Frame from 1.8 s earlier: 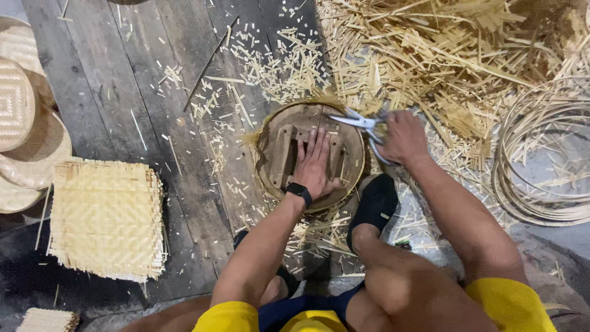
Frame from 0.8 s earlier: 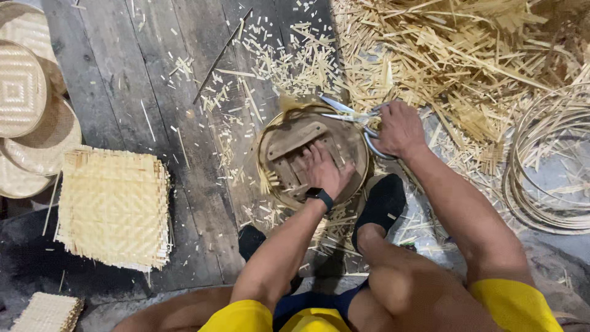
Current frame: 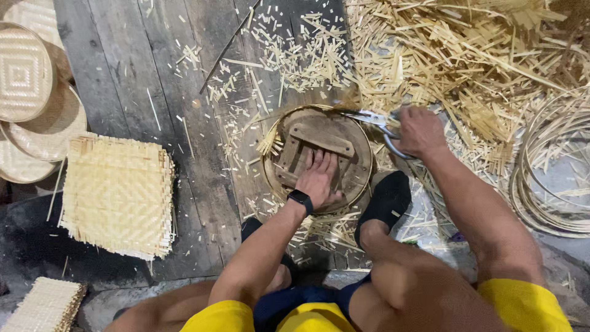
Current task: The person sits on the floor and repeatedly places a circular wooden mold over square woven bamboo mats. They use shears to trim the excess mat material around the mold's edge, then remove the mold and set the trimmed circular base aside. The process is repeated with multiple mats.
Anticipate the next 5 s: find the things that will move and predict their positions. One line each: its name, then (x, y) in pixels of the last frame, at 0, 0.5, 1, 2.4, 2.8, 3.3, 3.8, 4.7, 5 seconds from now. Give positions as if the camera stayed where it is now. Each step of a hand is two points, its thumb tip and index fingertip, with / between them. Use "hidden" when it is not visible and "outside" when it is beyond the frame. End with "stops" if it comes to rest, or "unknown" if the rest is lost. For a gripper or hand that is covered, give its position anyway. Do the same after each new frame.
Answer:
metal shears: (380, 122) (375, 120) (374, 123) (373, 126) (366, 125) (371, 122) (452, 95) (455, 128) (498, 147)
round wooden mold: (317, 160) (317, 161) (314, 162) (309, 165) (311, 165) (317, 161) (316, 165) (321, 170) (330, 170)
round woven bamboo tray: (317, 160) (317, 161) (314, 163) (309, 166) (311, 166) (317, 162) (316, 166) (323, 170) (332, 170)
left hand: (339, 195)/(332, 154) (323, 201)/(333, 164) (347, 162)/(306, 133) (343, 176)/(313, 148) (350, 185)/(318, 153) (350, 198)/(329, 158) (345, 203)/(328, 162) (322, 122)/(316, 109) (341, 111)/(333, 111)
right hand: (388, 135)/(399, 117) (379, 133)/(396, 119) (380, 136)/(398, 120) (376, 139)/(396, 130) (376, 138)/(383, 124) (374, 137)/(388, 120) (436, 120)/(450, 113) (437, 140)/(443, 134) (409, 144)/(426, 132)

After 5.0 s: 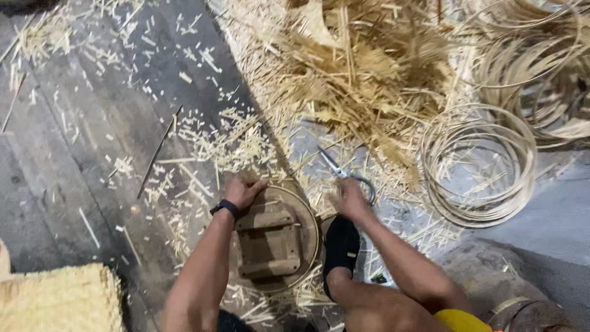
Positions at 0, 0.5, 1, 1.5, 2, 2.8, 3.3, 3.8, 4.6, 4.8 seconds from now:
round wooden mold: (270, 238) (270, 239) (264, 220) (264, 218) (256, 200) (255, 190) (261, 228) (257, 237) (217, 212) (208, 216)
round woven bamboo tray: (272, 238) (270, 235) (265, 210) (265, 204) (258, 184) (236, 171) (222, 185) (135, 119) (77, 100) hidden
left hand: (263, 185)/(258, 186) (267, 178)/(260, 177) (224, 181)/(219, 182) (222, 216)/(218, 224) (261, 225)/(263, 227) (251, 230)/(232, 225) (200, 230)/(204, 225) (149, 185)/(158, 180) (206, 211)/(203, 208) (161, 266)/(116, 272)
right hand: (327, 194)/(335, 181) (299, 197)/(304, 196) (306, 192)/(311, 190) (309, 188)/(313, 186) (312, 180)/(315, 178) (260, 194)/(269, 172) (349, 159)/(323, 149) (390, 162)/(366, 144) (293, 188)/(293, 190) (306, 192)/(307, 197)

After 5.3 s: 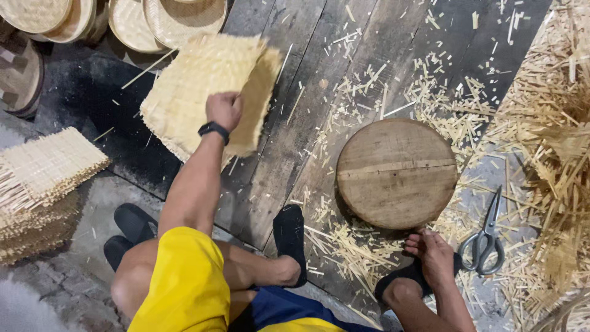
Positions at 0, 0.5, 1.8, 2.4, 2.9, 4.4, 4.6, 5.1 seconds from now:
bunch of square woven mats: (212, 92) (254, 88) (264, 86) stops
square woven bamboo mat: hidden hidden (393, 174) (432, 175) (400, 164) (405, 168) stops
left hand: (241, 96)/(241, 98) (284, 120)/(281, 122) (337, 162)/(323, 160) (375, 198)/(378, 189) (343, 155)/(329, 143) (331, 128)/(300, 106) (328, 120)/(298, 99) (328, 115)/(302, 95)
right hand: (426, 232)/(418, 232) (424, 232)/(412, 229) (430, 215)/(435, 213) (384, 203)/(395, 177) (378, 197)/(392, 170) outside outside outside

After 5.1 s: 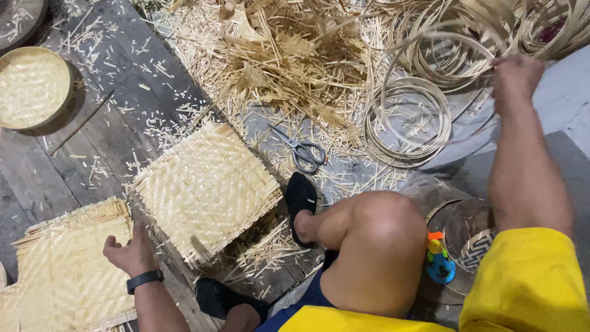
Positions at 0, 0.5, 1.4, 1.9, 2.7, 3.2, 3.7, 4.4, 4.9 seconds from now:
square woven bamboo mat: (208, 192) (208, 192) (208, 192) (208, 192) (208, 192) (208, 192) (208, 192) (208, 192) (202, 177)
bamboo hoop: (439, 90) (449, 70) (253, 179) (193, 158) (198, 173) (220, 185) (221, 185) (224, 187) (214, 181)
left hand: (141, 224)/(113, 236) (127, 222)/(104, 231) (165, 177)/(178, 197) (118, 210)/(133, 213) (127, 207)/(135, 208) (184, 220)/(179, 216) (189, 221)/(186, 216) (193, 222)/(187, 220) (189, 166)/(178, 158)
right hand: (512, 58)/(495, 66) (521, 57)/(507, 65) (252, 92)/(282, 104) (251, 98)/(240, 115) (246, 142)/(245, 132) (257, 161)/(252, 149) (254, 159)/(255, 154) (259, 161)/(260, 157) (225, 235)/(208, 209)

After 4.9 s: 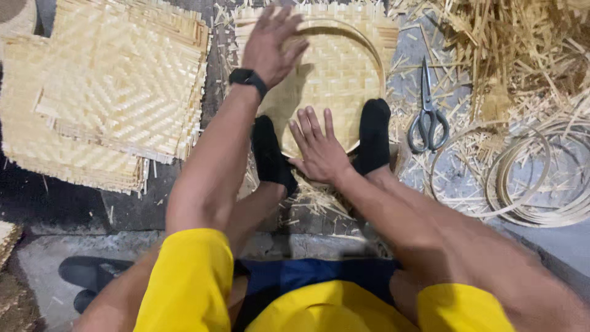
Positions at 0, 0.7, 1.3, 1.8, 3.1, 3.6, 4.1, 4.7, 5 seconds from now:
metal shears: (428, 113) (428, 113) (428, 113) (428, 113) (428, 113) (428, 113) (428, 113) (410, 129) (410, 146)
square woven bamboo mat: (318, 81) (323, 93) (311, 99) (312, 103) (320, 106) (326, 132) (333, 131) (331, 135) (332, 130)
bamboo hoop: (323, 90) (321, 97) (310, 103) (311, 104) (319, 98) (324, 132) (329, 132) (327, 136) (329, 131)
left hand: (305, 44)/(299, 18) (310, 30)/(310, 21) (299, 37)/(293, 48) (266, 45)/(263, 58) (224, 108)/(246, 97) (261, 113)/(252, 112) (311, 145)/(288, 112) (361, 118)/(317, 96) (365, 148)/(359, 105)
right hand: (290, 160)/(293, 119) (294, 159)/(296, 125) (341, 21)/(343, 28) (363, 53)/(359, 71) (408, 101)/(385, 101) (393, 118)/(396, 113) (346, 132)/(349, 99) (405, 159)/(425, 147) (405, 164)/(413, 160)

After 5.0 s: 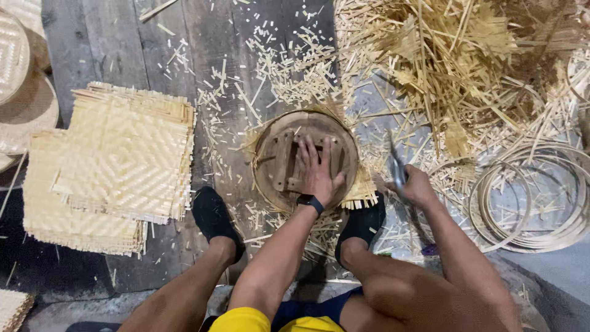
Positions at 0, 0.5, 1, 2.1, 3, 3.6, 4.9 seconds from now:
metal shears: (395, 166) (372, 156) (375, 148) (350, 128) (341, 124) (357, 133) (353, 135)
round wooden mold: (304, 161) (303, 161) (303, 160) (301, 162) (296, 161) (296, 164) (293, 167)
square woven bamboo mat: (305, 161) (304, 161) (304, 161) (301, 162) (296, 162) (296, 165) (293, 167)
bamboo hoop: (304, 162) (303, 162) (303, 161) (301, 162) (296, 162) (296, 165) (293, 167)
left hand: (343, 175)/(327, 136) (338, 176)/(324, 136) (334, 179)/(326, 138) (306, 198)/(333, 165) (333, 190)/(310, 153) (312, 209)/(312, 168) (322, 185)/(302, 143)
right hand: (391, 184)/(402, 179) (377, 172)/(392, 164) (379, 159)/(386, 149) (364, 139)/(373, 129) (354, 135)/(364, 121) (365, 142)/(374, 136) (358, 147)/(369, 129)

